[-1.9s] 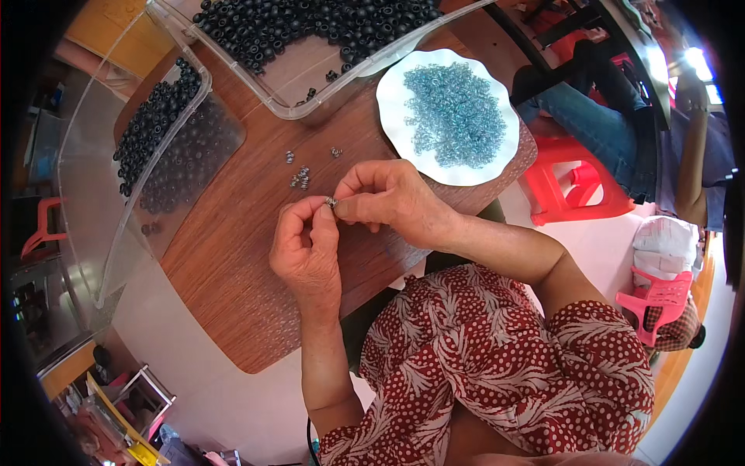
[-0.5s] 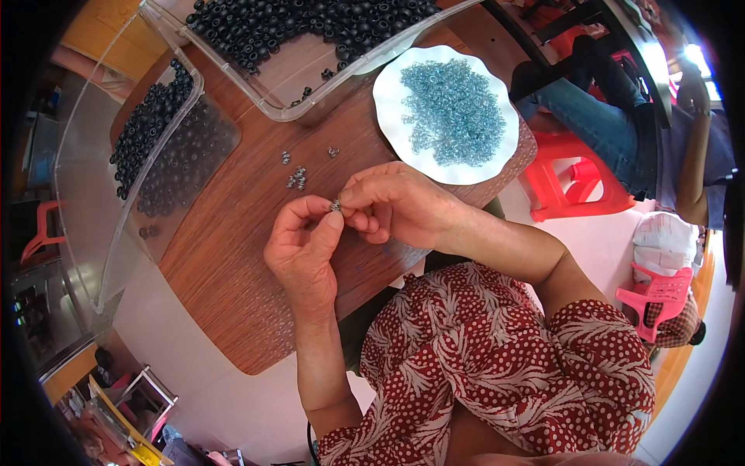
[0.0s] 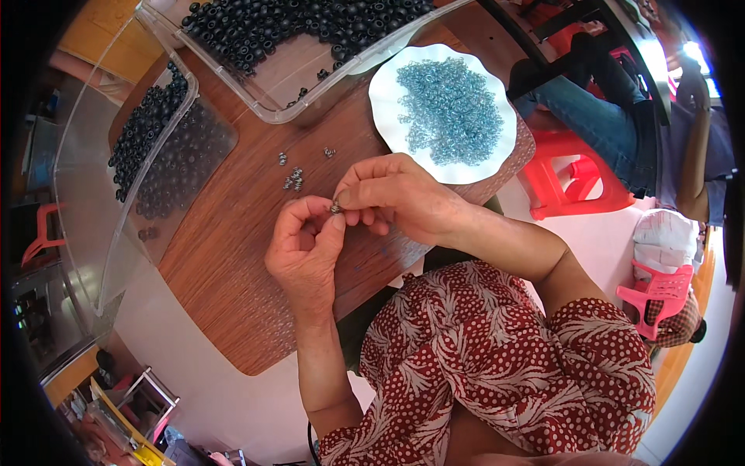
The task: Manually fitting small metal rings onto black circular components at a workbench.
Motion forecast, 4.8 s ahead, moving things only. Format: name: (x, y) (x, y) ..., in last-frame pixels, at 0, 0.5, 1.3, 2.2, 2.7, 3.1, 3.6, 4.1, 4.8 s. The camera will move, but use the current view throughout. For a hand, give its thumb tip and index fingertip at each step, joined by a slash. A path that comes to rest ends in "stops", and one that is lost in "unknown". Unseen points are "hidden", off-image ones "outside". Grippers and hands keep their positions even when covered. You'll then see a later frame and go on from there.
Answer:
small dark bead with metal rings: (335, 206) (333, 209) (340, 208) (332, 191) (332, 191) (345, 185) (344, 212) stops
left hand: (337, 215)/(325, 204) (331, 216)/(326, 210) (333, 215)/(329, 207) (313, 217)/(304, 197) (343, 198)/(324, 191) (340, 191)/(332, 188) (339, 217)/(330, 208) (341, 216)/(326, 203) (341, 218)/(312, 196)
right hand: (345, 195)/(348, 207) (342, 200)/(338, 213) (356, 213)/(354, 200) (372, 193)/(364, 178) (680, 406)/(672, 404) unknown

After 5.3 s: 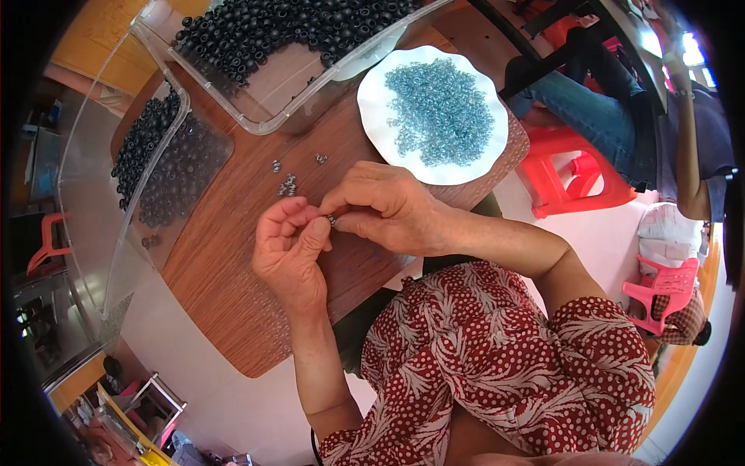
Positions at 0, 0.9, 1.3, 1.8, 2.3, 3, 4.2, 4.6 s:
small dark bead with metal rings: (331, 219) (307, 212) (311, 211) (319, 210) (322, 213) (319, 212) (308, 191) (308, 191)
left hand: (323, 218)/(298, 199) (300, 213)/(293, 201) (298, 211)/(295, 200) (305, 208)/(301, 197) (312, 214)/(306, 202) (317, 215)/(310, 197) (281, 216)/(270, 202) (298, 213)/(288, 200)
right hand: (345, 221)/(332, 209) outside outside (343, 218)/(339, 198) (338, 213)/(335, 206) (333, 213)/(335, 203) (336, 185)/(315, 176) (337, 190)/(324, 183)

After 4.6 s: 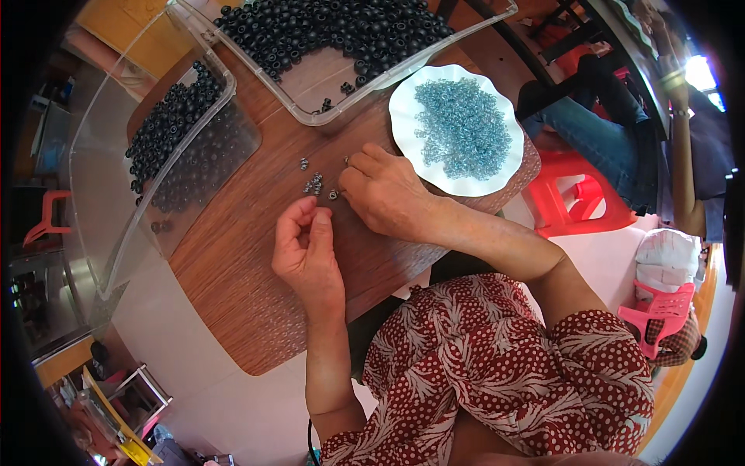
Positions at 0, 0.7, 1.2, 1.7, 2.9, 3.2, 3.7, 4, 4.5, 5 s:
small dark bead with metal rings: (333, 195) (344, 208) (351, 212) (348, 213) (348, 215) (346, 212) (349, 213) (347, 214) (350, 223) (352, 214)
left hand: (321, 212)/(312, 198) (339, 212)/(339, 205) (349, 217)/(344, 205) (341, 218)/(341, 210) (338, 219)/(340, 208) (343, 218)/(341, 205) (343, 219)/(344, 209) (342, 220)/(343, 209) (341, 226)/(344, 218) (342, 218)/(337, 205)
right hand: (359, 194)/(348, 185) (360, 212)/(362, 201) (362, 214)/(364, 207) (358, 212)/(359, 210) (361, 217)/(356, 206) (361, 213)/(357, 202) (362, 214)/(358, 203) (361, 216)/(359, 204) (366, 224)/(365, 214) (365, 218)/(363, 213)

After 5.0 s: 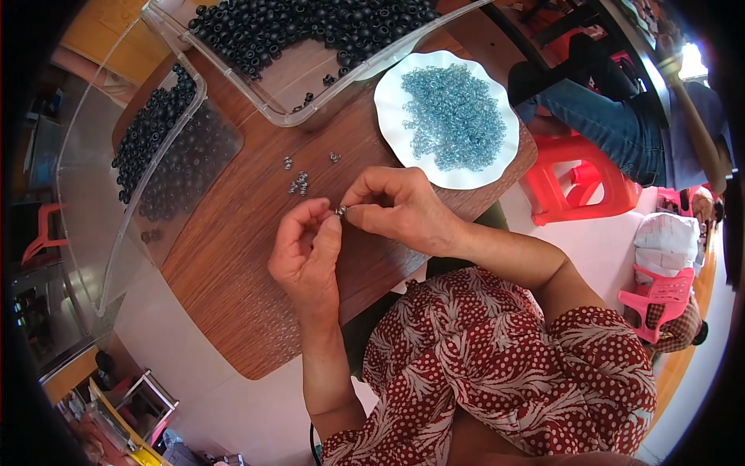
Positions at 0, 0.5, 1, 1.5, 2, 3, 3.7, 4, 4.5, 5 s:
left hand: (329, 217)/(324, 204) (338, 224)/(335, 214) (342, 225)/(339, 213) (340, 223)/(336, 212) (336, 223)/(330, 207) (330, 219)/(325, 201) (333, 216)/(311, 190) (326, 219)/(310, 194) (326, 221)/(316, 195) (336, 223)/(320, 198)
right hand: (353, 216)/(351, 211) (356, 216)/(353, 205) (365, 217)/(361, 207) (358, 216)/(357, 218) (352, 212)/(352, 213) (356, 215)/(351, 210) (367, 215)/(355, 204) (605, 412)/(559, 441) (502, 395)/(485, 405) (357, 228)/(350, 204)

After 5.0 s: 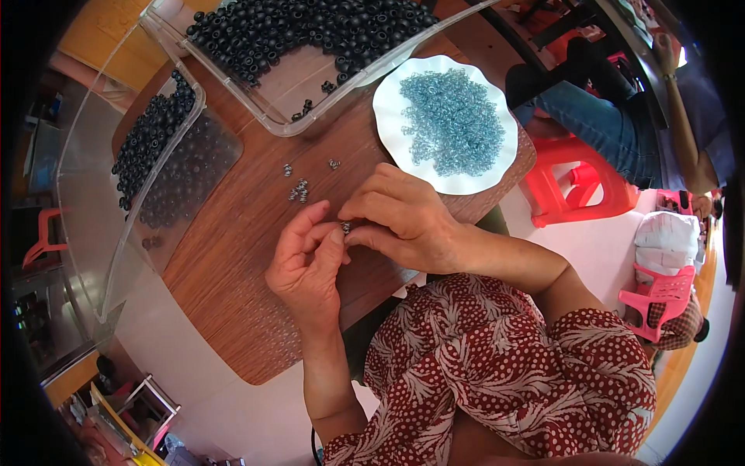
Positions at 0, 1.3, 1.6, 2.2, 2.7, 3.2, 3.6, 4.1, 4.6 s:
small dark bead with metal rings: (346, 228) (358, 249) (361, 257) (362, 255) (356, 250) (360, 251) (357, 247) stops
left hand: (336, 229)/(320, 205) (334, 253)/(332, 237) (359, 264)/(356, 253) (355, 262)/(355, 257) (348, 254)/(350, 249) (354, 255)/(356, 252) (349, 251)/(351, 240) (345, 251)/(342, 241) (347, 256)/(343, 245)
right hand: (357, 234)/(350, 211) (375, 249)/(376, 241) (375, 259)/(375, 246) (373, 254)/(372, 245) (374, 245)/(373, 241) (374, 252)/(371, 247) (370, 245)/(369, 245) (367, 253)/(367, 239) (366, 252)/(366, 247)

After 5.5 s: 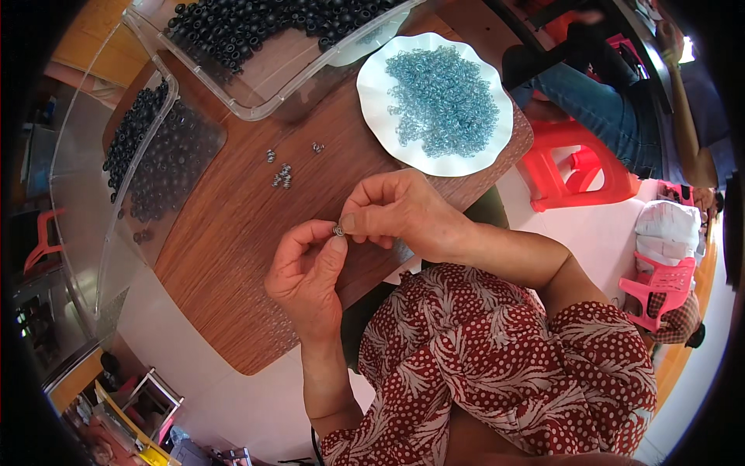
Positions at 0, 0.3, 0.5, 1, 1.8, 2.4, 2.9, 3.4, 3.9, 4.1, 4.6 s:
left hand: (337, 238)/(324, 225) (331, 240)/(322, 224) (330, 239)/(323, 226) (330, 238)/(319, 226) (330, 234)/(322, 226) (329, 238)/(320, 224) (335, 240)/(314, 217) (345, 247)/(331, 227) (344, 245)/(333, 228) (343, 241)/(336, 225) (341, 242)/(338, 233)
right hand: (346, 222)/(354, 229) (352, 234)/(355, 221) (354, 234)/(351, 224) (358, 243)/(353, 234) (353, 237)/(348, 225) (358, 234)/(350, 225) (358, 238)/(351, 227) (356, 243)/(351, 230) (357, 241)/(350, 228) (354, 238)/(347, 224) (355, 233)/(347, 223)

